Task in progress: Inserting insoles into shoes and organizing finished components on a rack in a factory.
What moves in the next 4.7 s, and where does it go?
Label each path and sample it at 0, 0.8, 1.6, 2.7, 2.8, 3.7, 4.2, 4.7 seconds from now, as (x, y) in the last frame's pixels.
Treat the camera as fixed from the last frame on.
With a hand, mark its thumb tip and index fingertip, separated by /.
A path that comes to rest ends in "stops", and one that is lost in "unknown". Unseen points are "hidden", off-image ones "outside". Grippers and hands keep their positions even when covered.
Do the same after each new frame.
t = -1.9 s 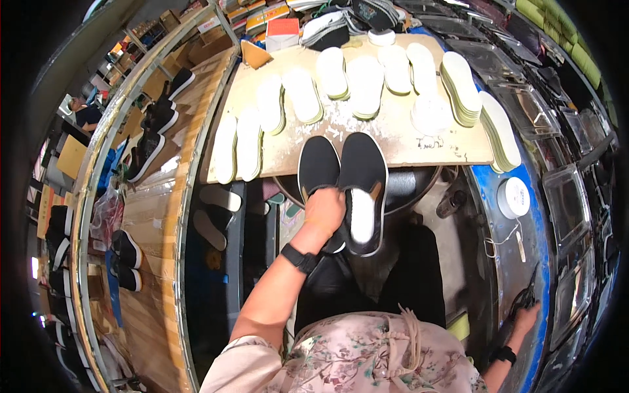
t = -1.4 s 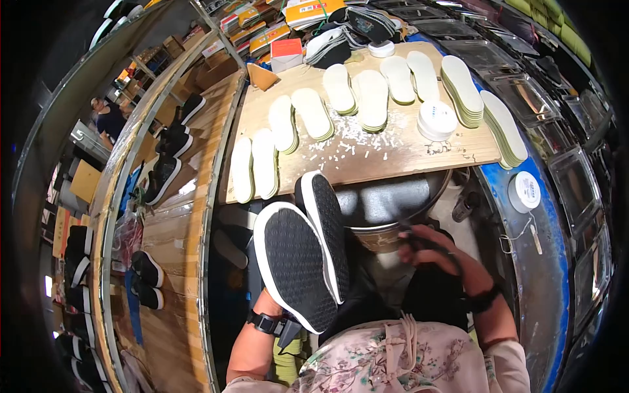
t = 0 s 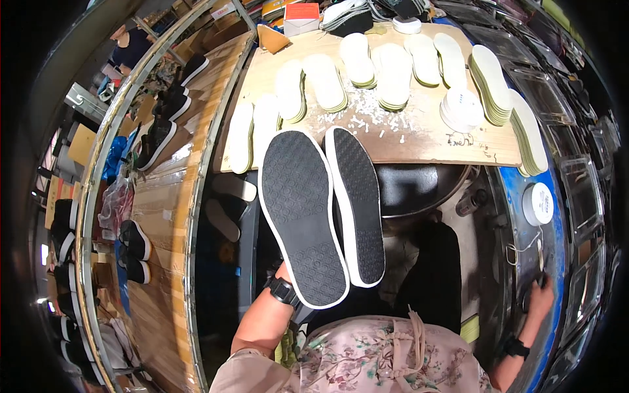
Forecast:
black slip-on shoe: (358, 204) (347, 172) (345, 168) (345, 168) (345, 168) (345, 168) (340, 172) (344, 166)
black slip-on shoe: (302, 216) (391, 165) stops
white and green insole: (357, 58) (357, 58) (354, 50) (350, 52) (351, 53) (266, 214) (340, 195) (348, 180)
white and green insole: (394, 75) (394, 75) (391, 67) (391, 69) (392, 70) (472, 218) (386, 222) (390, 226)
left hand: (340, 224)/(342, 209) (364, 165)/(357, 160) (371, 85)/(364, 75) (367, 85)/(362, 72) (366, 82)/(362, 77) (222, 221)/(232, 218) (336, 217)/(345, 201) (349, 211)/(349, 204)
right hand: (535, 281)/(546, 273) (451, 136)/(450, 126) (408, 103)/(405, 86) (392, 110)/(393, 103) (393, 108)/(394, 107) (548, 201)/(543, 189) (404, 258)/(394, 246) (410, 270)/(406, 266)

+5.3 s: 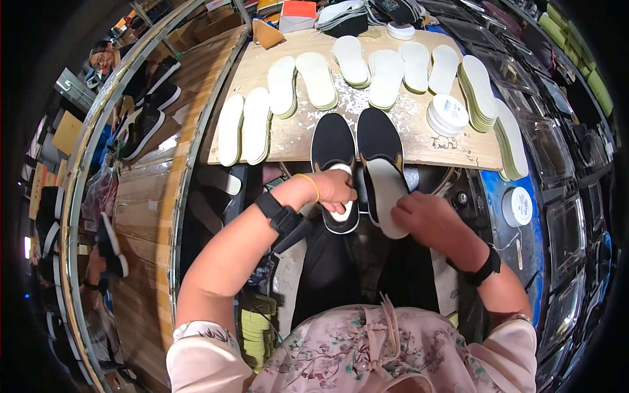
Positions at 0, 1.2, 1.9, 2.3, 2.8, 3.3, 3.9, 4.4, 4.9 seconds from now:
black slip-on shoe: (334, 165) (346, 158) (130, 206) (146, 131) stops
black slip-on shoe: (379, 157) (387, 158) (137, 177) (153, 114) (153, 104) stops
left hand: (357, 202)/(349, 201) (370, 182)/(364, 179) (123, 193)/(121, 194) (137, 127)/(135, 126) (215, 149)/(216, 137) (376, 208)/(370, 199) (375, 190)/(359, 192) (363, 183)/(355, 185) (408, 237)/(410, 222)
right hand: (404, 227)/(401, 222) (387, 207)/(386, 207) (381, 209)/(383, 205) (379, 209)/(383, 209) (376, 209)/(384, 208) (466, 228)/(469, 221) (528, 386)/(527, 386) (415, 363)/(416, 362) (411, 356)/(411, 353)

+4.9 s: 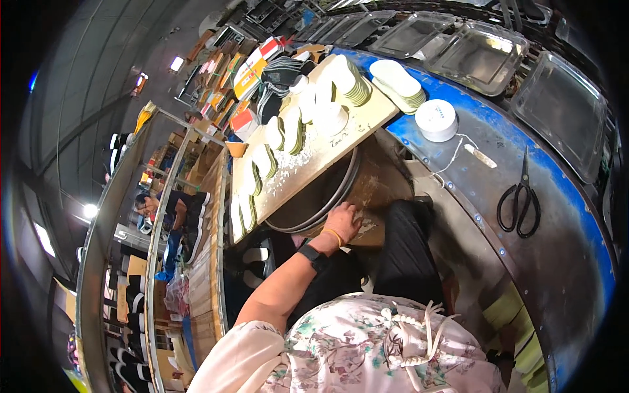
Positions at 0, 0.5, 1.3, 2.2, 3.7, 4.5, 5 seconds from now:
stack of white and green insoles: hidden hidden hidden hidden (261, 193) (272, 204) (270, 198)
stack of white and green insoles: hidden hidden hidden hidden (287, 174) (310, 195) (304, 190)
left hand: (359, 220)/(357, 209) (345, 203)/(343, 195) unknown
right hand: (495, 337)/(495, 334) (466, 304)/(463, 302) unknown

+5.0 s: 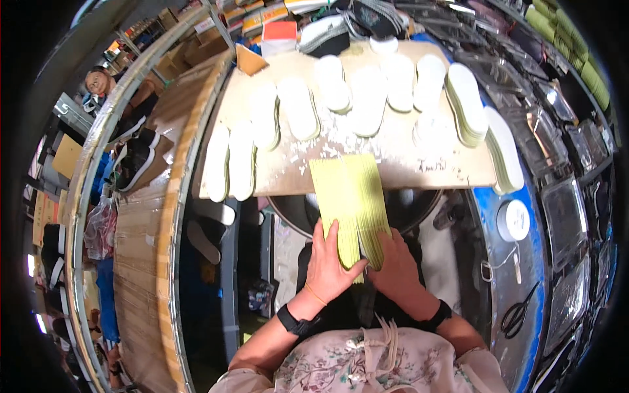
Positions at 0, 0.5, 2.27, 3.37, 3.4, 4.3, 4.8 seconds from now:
stack of white and green insoles: (334, 208) (216, 178) (284, 219) (328, 70) stops
stack of white and green insoles: (368, 206) (339, 278) (364, 86) stops
left hand: (360, 264)/(332, 221) (239, 199)/(201, 185) (140, 283)/(141, 207) (310, 255)/(324, 235) (322, 265)/(334, 244) (396, 301)/(396, 278) (519, 285)/(519, 232)
right hand: (372, 267)/(382, 233) (412, 308)/(397, 257) (347, 222)/(330, 207) (426, 245)/(425, 208) (472, 253)/(471, 215) unknown

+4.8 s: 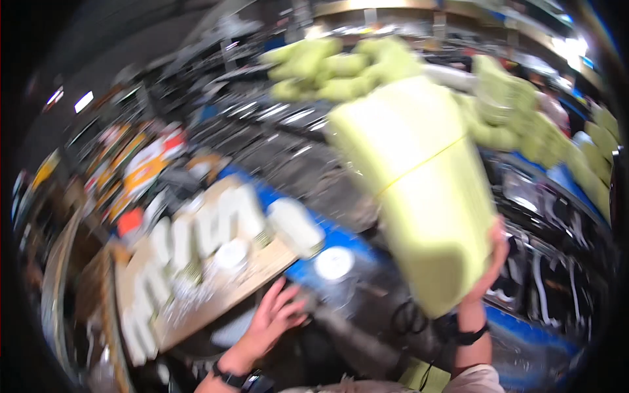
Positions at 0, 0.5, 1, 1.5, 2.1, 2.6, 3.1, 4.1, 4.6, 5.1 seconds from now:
stack of white and green insoles: (398, 196) (203, 349) (187, 343) (131, 364) (139, 360) (147, 345) (167, 364) (139, 284) stops
stack of white and green insoles: (442, 182) (216, 332) (213, 333) (163, 299) (156, 268) stops
stack of white and green insoles: (393, 60) (393, 60) (393, 60) (393, 60) (393, 60) (393, 60) (393, 60) (393, 60) (396, 55) (401, 49)
left hand: (282, 319)/(278, 285) (222, 351)/(195, 344) (214, 357)/(182, 348) (140, 377)/(125, 375) (152, 376)/(138, 369) (155, 363)/(150, 359) unknown
right hand: (470, 248)/(488, 229) (246, 357)/(236, 341) (250, 359)/(239, 340) (190, 311)/(187, 296) (166, 322)/(173, 305) (169, 366)/(163, 343) (192, 352)/(186, 349) (278, 289)/(279, 272) (405, 97)/(415, 65) (437, 89)/(442, 76)

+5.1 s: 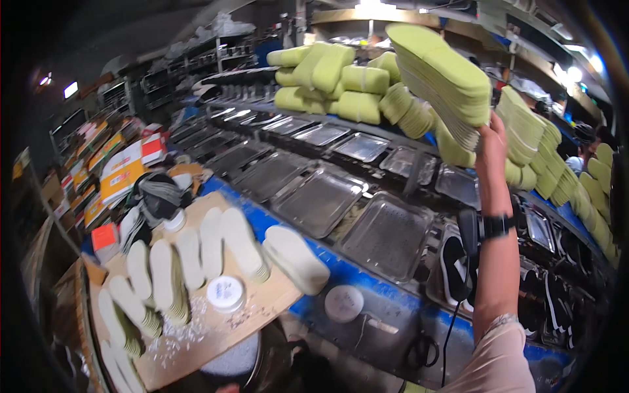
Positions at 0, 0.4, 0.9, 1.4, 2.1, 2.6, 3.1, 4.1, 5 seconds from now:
stack of white and green insoles: (439, 67) outside outside outside hidden hidden hidden hidden (107, 372)
stack of white and green insoles: (444, 100) outside outside outside outside (112, 365) (100, 376) stops
left hand: outside/(237, 389) outside/(182, 376) outside outside unknown
right hand: (477, 120)/(480, 106) outside outside outside/(219, 391) outside (134, 370)/(142, 363) outside outside outside

